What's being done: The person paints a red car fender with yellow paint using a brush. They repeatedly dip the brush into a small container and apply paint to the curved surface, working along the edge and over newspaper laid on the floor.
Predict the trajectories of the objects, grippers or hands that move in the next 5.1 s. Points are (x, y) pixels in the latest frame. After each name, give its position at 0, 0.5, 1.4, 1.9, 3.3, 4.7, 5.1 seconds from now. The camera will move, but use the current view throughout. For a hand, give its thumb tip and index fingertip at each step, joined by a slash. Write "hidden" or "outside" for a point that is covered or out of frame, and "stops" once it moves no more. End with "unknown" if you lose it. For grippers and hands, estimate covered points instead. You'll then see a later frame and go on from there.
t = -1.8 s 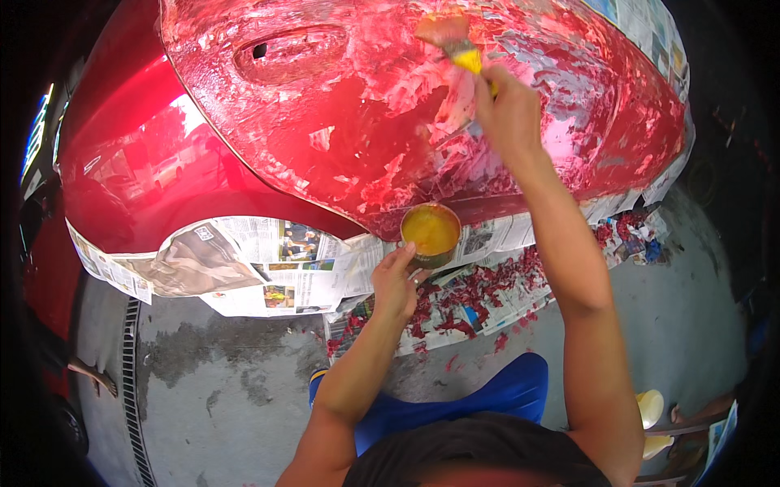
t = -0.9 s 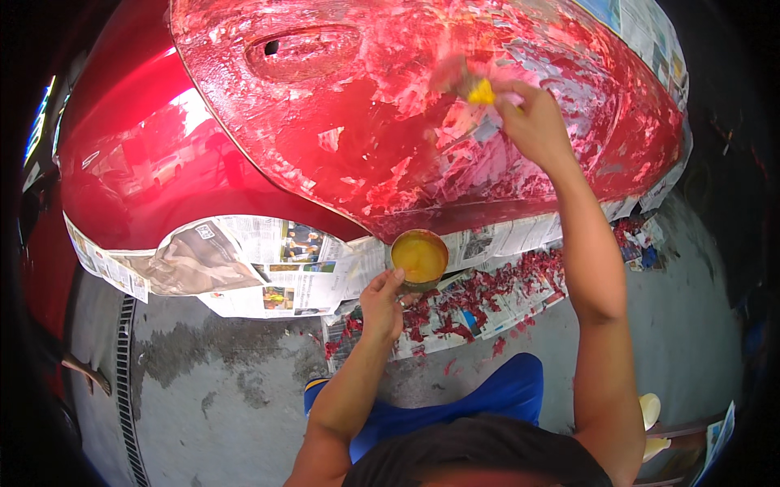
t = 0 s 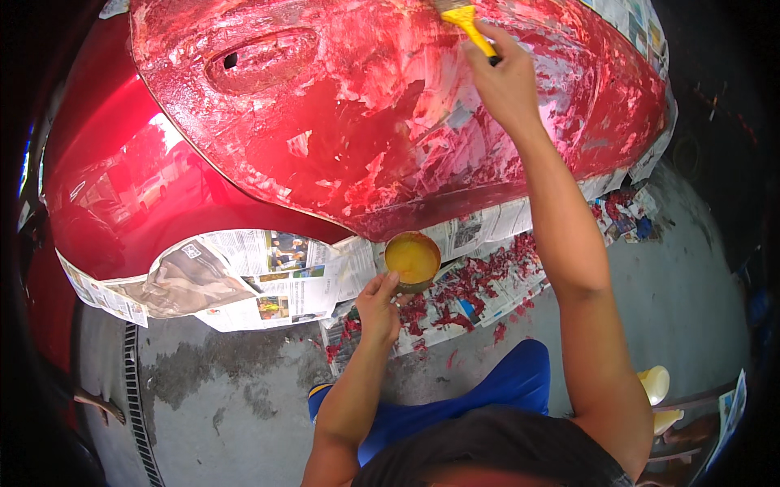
yellow-handled paintbrush: (459, 16) (440, 140) (419, 176) (454, 234) (406, 178) (391, 180) (411, 195)
small tin can of yellow liquid: (412, 262) (396, 265) (388, 262) (397, 263) (349, 258) (342, 260) (352, 263)
left hand: (390, 274)/(393, 272) (376, 278)/(378, 277) (370, 274)/(372, 274) (380, 274)/(379, 274) (332, 275)/(337, 274) (324, 276)/(330, 273) (335, 278)/(338, 278)
right hand: (470, 52)/(475, 33) (459, 169)/(457, 145) (433, 202)/(432, 182) (479, 247)/(477, 235) (426, 179)/(429, 175) (412, 187)/(414, 186) (429, 212)/(433, 202)

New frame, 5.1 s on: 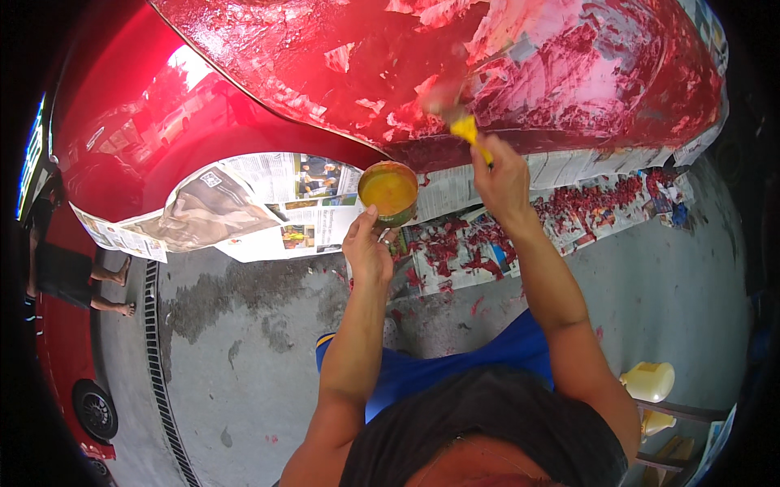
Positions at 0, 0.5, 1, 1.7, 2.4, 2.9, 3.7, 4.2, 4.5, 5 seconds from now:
yellow-handled paintbrush: (462, 125) (488, 201) (476, 214) (523, 160) (484, 165) (458, 143) (491, 148) (485, 185) (463, 210) (474, 203)
small tin can of yellow liquid: (389, 194) (428, 206) (446, 207) (408, 190) (383, 188) (379, 185) (393, 184) (414, 194) (440, 205) (434, 200)
left hand: (369, 209)/(372, 209) (413, 216)/(408, 214) (433, 215)/(429, 214) (389, 205)/(389, 201) (359, 205)/(364, 202) (358, 202)/(361, 199) (374, 201)/(377, 197) (398, 206)/(394, 205) (430, 212)/(423, 209) (421, 207)/(419, 211)
right hand: (481, 146)/(485, 136) (511, 216)/(510, 201) (489, 226)/(491, 218) (526, 180)/(523, 180) (492, 182)/(489, 186) (459, 166)/(464, 165) (492, 171)/(498, 170) (508, 200)/(509, 189) (483, 219)/(483, 210) (487, 220)/(489, 212)

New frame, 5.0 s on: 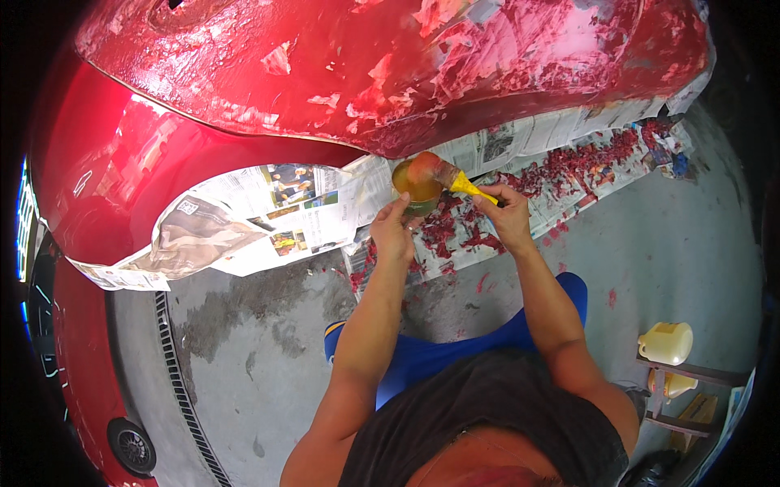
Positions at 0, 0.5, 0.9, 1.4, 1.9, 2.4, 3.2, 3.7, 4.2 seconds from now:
yellow-handled paintbrush: (459, 183) (488, 134) (473, 138) (461, 148) (513, 134) (467, 149) (435, 174) (489, 136) (524, 140)
small tin can of yellow liquid: (417, 185) (389, 181) (357, 180) (344, 191) (351, 193) (347, 192) (348, 189) (352, 185) (364, 185)
left hand: (404, 195)/(403, 198) (370, 197)/(373, 194) (338, 203)/(343, 196) (323, 215)/(329, 208) (328, 216)/(333, 208) (324, 216)/(329, 207) (325, 211)/(332, 204) (329, 209)/(335, 201) (339, 208)/(345, 201)
right hand: (475, 198)/(477, 190) (503, 147)/(501, 149) (473, 158)/(478, 159) (476, 160)/(475, 165) (509, 150)/(509, 152) (476, 163)/(476, 164) (447, 186)/(449, 186) (501, 142)/(503, 144) (520, 159)/(530, 152)

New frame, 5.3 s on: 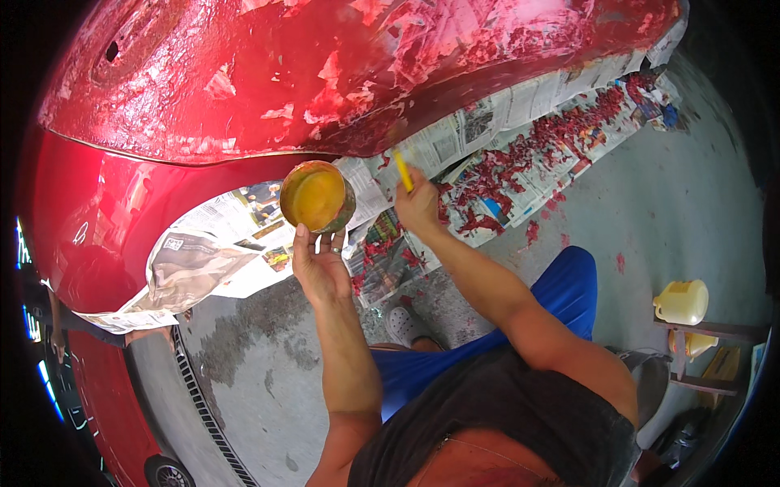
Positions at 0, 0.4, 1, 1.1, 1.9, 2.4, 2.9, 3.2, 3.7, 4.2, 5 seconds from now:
yellow-handled paintbrush: (400, 158) (421, 141) (436, 152) (430, 164) (447, 181) (426, 150) (453, 127) (383, 162) (490, 101) (412, 123) (435, 79)
small tin can of yellow liquid: (317, 197) (315, 198) (375, 185) (381, 184) (403, 187) (378, 182) (355, 207) (347, 210) (349, 213) (359, 213) (376, 209)
left hand: (298, 227)/(306, 217) (298, 228)/(304, 218) (358, 207)/(355, 203) (368, 205)/(362, 200) (388, 201)/(387, 201) (358, 197)/(363, 192) (334, 222)/(340, 214) (327, 226)/(332, 217) (329, 229)/(334, 220) (338, 228)/(342, 221) (356, 224)/(357, 216)
right hand: (405, 177)/(409, 162) (432, 161)/(434, 152) (470, 157)/(459, 139) (462, 163)/(450, 148) (469, 195)/(465, 180) (443, 163)/(442, 155) (452, 147)/(457, 142) (399, 174)/(401, 167) (485, 118)/(490, 115) (428, 137)/(431, 127) (457, 101)/(447, 88)

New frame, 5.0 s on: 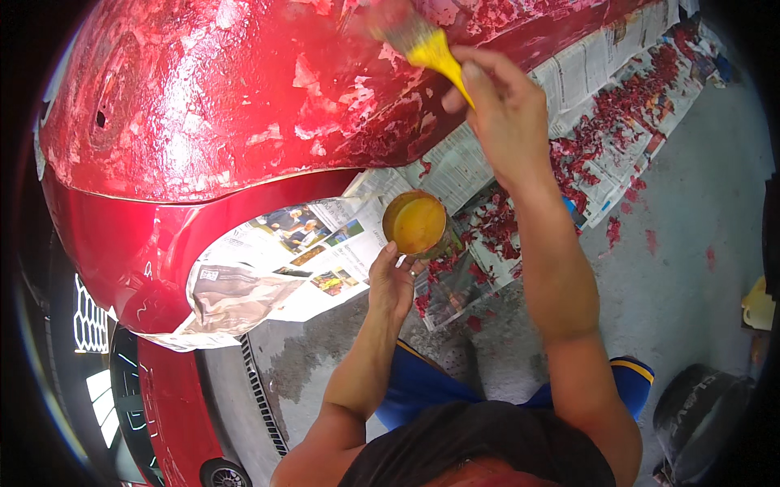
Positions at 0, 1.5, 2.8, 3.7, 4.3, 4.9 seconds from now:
yellow-handled paintbrush: (429, 51) (474, 184) (434, 155) (396, 170) (473, 118) (415, 144)
small tin can of yellow liquid: (417, 225) (437, 194) (420, 229) (423, 227) stops
left hand: (392, 244)/(398, 234) (421, 209)/(427, 207) (399, 245)/(403, 241) stops
right hand: (466, 70)/(451, 59) (497, 195)/(495, 181) (459, 159)/(460, 157) (421, 176)/(425, 173) (490, 143)/(495, 138) (437, 169)/(434, 158)

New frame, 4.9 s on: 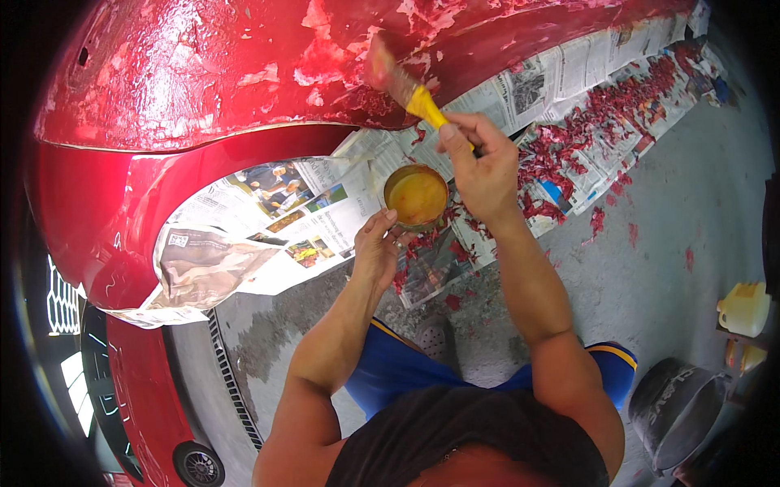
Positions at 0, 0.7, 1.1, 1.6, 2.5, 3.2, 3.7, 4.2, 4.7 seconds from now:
yellow-handled paintbrush: (422, 103) (466, 105) (436, 73) (468, 112) (438, 106) (423, 138) (389, 132) (448, 122) (489, 137)
small tin can of yellow liquid: (417, 197) (415, 200) (405, 196) (406, 197) (384, 197) (382, 203) (395, 203) (394, 203) (419, 189)
left hand: (391, 212)/(395, 208) (388, 212)/(396, 209) (379, 211)/(387, 207) (380, 209)/(387, 208) (359, 213)/(368, 209) (357, 217)/(366, 214) (369, 218)/(376, 212) (368, 217)/(375, 214) (393, 204)/(398, 199)
right hand: (444, 131)/(440, 121) (483, 127)/(481, 124) (461, 105)/(455, 78) (491, 136)/(482, 112) (454, 138)/(450, 116) (443, 153)/(437, 137) (420, 153)/(416, 142) (466, 138)/(465, 131) (517, 150)/(512, 136)

